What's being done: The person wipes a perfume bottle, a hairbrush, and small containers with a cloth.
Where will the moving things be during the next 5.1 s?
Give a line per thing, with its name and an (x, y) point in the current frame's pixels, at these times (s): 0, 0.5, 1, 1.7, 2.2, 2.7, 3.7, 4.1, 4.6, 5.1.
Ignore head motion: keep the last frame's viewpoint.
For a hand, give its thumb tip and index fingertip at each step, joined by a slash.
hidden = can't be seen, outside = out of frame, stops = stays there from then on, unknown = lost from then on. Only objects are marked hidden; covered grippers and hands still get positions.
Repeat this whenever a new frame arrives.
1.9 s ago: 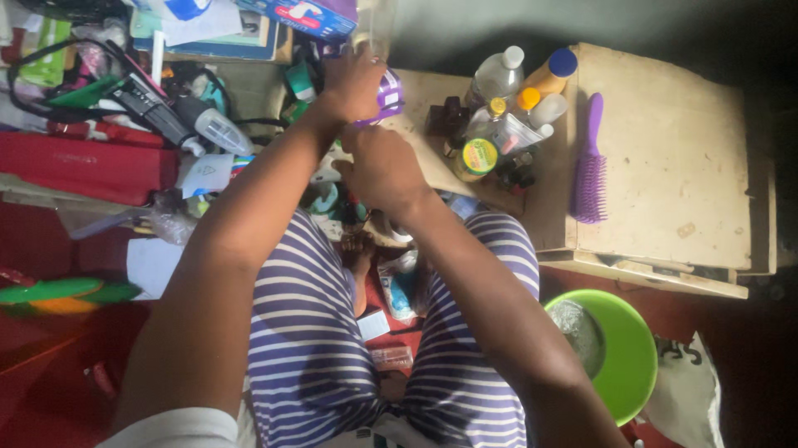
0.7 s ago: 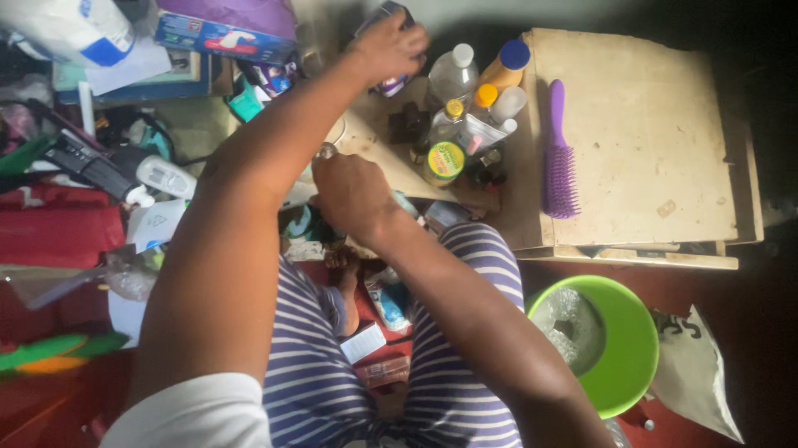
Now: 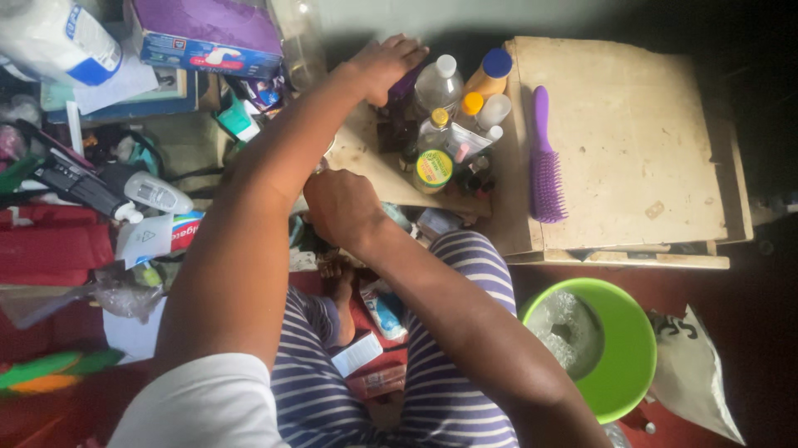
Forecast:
purple plastic packet: (404, 80) (394, 82) (394, 82) (394, 82) (394, 82) (394, 82) (387, 91) (393, 85) (393, 85) hidden
purple and blue carton: (206, 35) (206, 35) (234, 60) (532, 83) (652, 125) (619, 158) stops
grey-green cloth: (395, 217) (397, 213) (385, 213) (362, 204) (346, 198) (383, 188) hidden hidden hidden (479, 209)
left hand: (381, 92)/(425, 43) (354, 86)/(401, 39) (231, 83)/(203, 53) (512, 80)/(512, 47) (644, 159)/(638, 105) (426, 35)/(416, 35) (398, 97)/(397, 54) (384, 70)/(373, 34) (298, 149)/(294, 122) (475, 253)/(482, 218)
right hand: (316, 212)/(326, 198) (310, 229)/(325, 208) (295, 227)/(303, 208) (284, 205)/(288, 194) (350, 187)/(358, 176) (358, 172)/(371, 161) (343, 208)/(360, 186) (342, 213)/(356, 192) (337, 203)/(351, 178) (527, 185)/(546, 186)

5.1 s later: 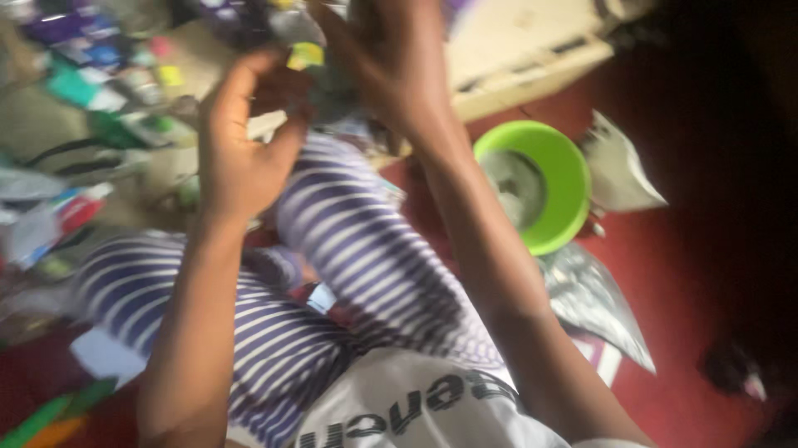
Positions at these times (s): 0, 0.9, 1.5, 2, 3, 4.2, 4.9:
grey-green cloth: (334, 90) (483, 192) stops
blue and white wipes packet: (315, 236) (315, 236) (354, 216) (334, 224) (237, 141) (357, 201) (381, 227)
small white box: (320, 299) (320, 299) (320, 299) (320, 299) (320, 299) (307, 98) (133, 40)
left hand: (310, 111)/(291, 65) (389, 162)/(370, 145) (341, 155)/(324, 134) (310, 162)/(304, 133) (250, 166)/(247, 170) (346, 196)/(346, 192) (217, 72)/(166, 21)
right hand: (324, 15)/(344, 10) (408, 191)/(415, 177) (380, 224)/(385, 195) (341, 198)/(345, 194) (349, 262)/(325, 252) (338, 104)/(335, 84) (200, 68)/(170, 36)

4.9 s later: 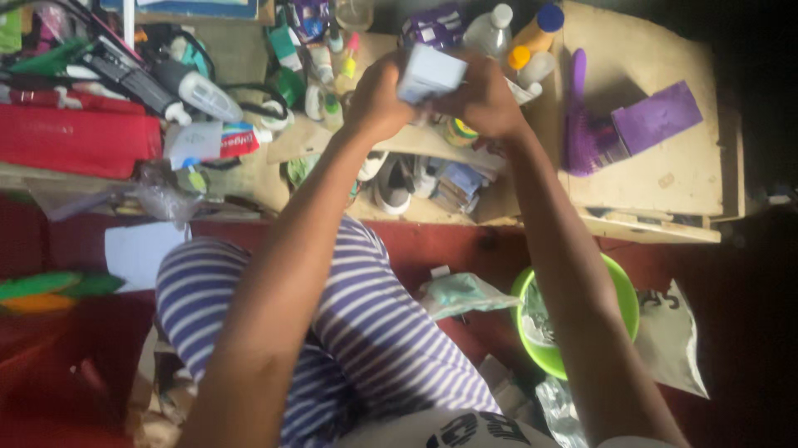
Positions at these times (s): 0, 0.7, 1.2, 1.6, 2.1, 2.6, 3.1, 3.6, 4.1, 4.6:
purple plastic packet: (431, 27) (414, 47) outside (419, 259) (413, 274) stops
small white box: (430, 77) (378, 28) outside (430, 74) (498, 165) (471, 164) (479, 136) (465, 143) (467, 148) (465, 166)
left hand: (421, 110)/(412, 58) (386, 54)/(364, 37) outside (430, 102)/(406, 76) (470, 177)/(471, 145) (470, 170)/(473, 141) (463, 155)/(455, 126) (457, 147)/(451, 112) (455, 151)/(460, 122) (446, 158)/(462, 135)
right hand: (426, 106)/(421, 74) (436, 62)/(407, 25) (421, 19)/outside (406, 269)/(424, 234) (499, 189)/(539, 159) (491, 85)/(475, 114) (540, 83)/(531, 95) (482, 147)/(474, 113) (487, 137)/(474, 125) (481, 166)/(481, 156)

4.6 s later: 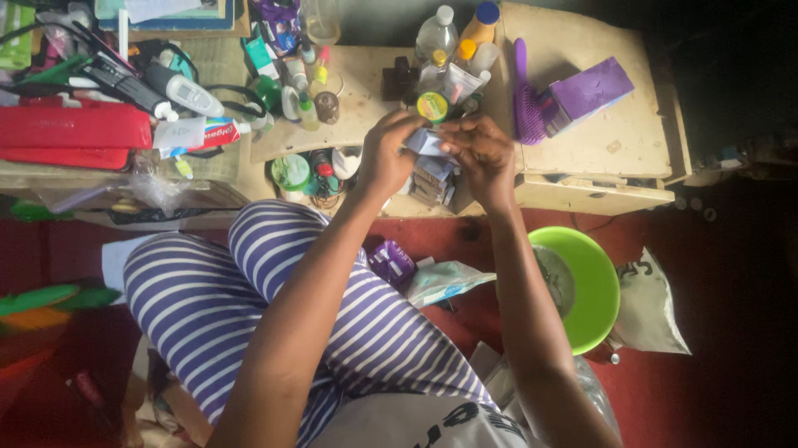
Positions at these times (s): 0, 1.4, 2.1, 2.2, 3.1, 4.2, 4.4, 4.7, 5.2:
small white box: (426, 142) (395, 113) (399, 45) (406, 61) (402, 47) stops
small teal box: (261, 59) (261, 59) (261, 59) (261, 59) (261, 59) (367, 40) (363, 60) (328, 46) (237, 22)
left hand: (412, 143)/(423, 119) (406, 137)/(369, 69) (391, 63)/(390, 24) (391, 73)/(400, 38) (249, 89)/(217, 58) (326, 71)/(310, 49) (345, 91)/(322, 50) (347, 70)/(324, 39) (277, 30)/(234, 7)
right hand: (443, 145)/(442, 134) (464, 145)/(461, 137) (439, 163)/(436, 153) (434, 161)/(434, 151) (264, 75)/(265, 32) (377, 41)/(374, 10) (376, 62)/(363, 28) (338, 60)/(321, 20) (251, 20)/outside

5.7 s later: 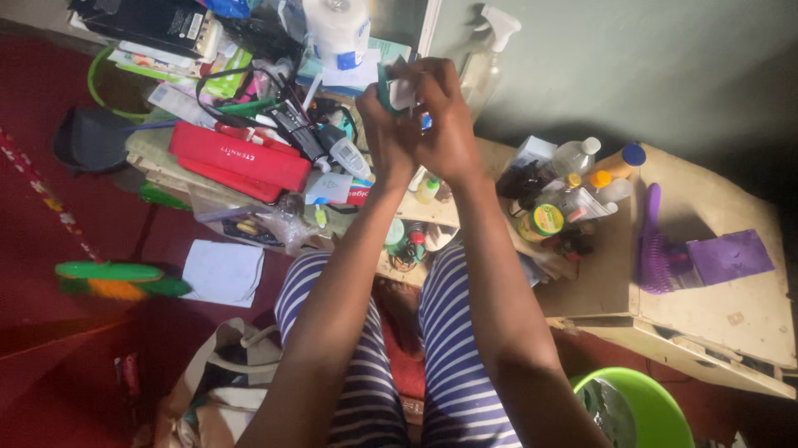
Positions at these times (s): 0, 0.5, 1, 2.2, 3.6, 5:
small teal box: (394, 90) (381, 86) (389, 103) (457, 133) (504, 168) hidden
small pale bottle with green cap: (428, 189) (428, 189) (428, 189) (428, 189) (429, 197) (603, 348)
left hand: (419, 107)/(382, 85) (396, 105)/(365, 85) (400, 99)/(374, 95) (447, 171)/(446, 124) (431, 165)/(424, 133) (608, 370)/(584, 355)
right hand: (406, 122)/(399, 72) (391, 91)/(404, 62) (393, 88)/(395, 74) (450, 152)/(469, 123) (439, 195)/(442, 189) (576, 358)/(573, 365)

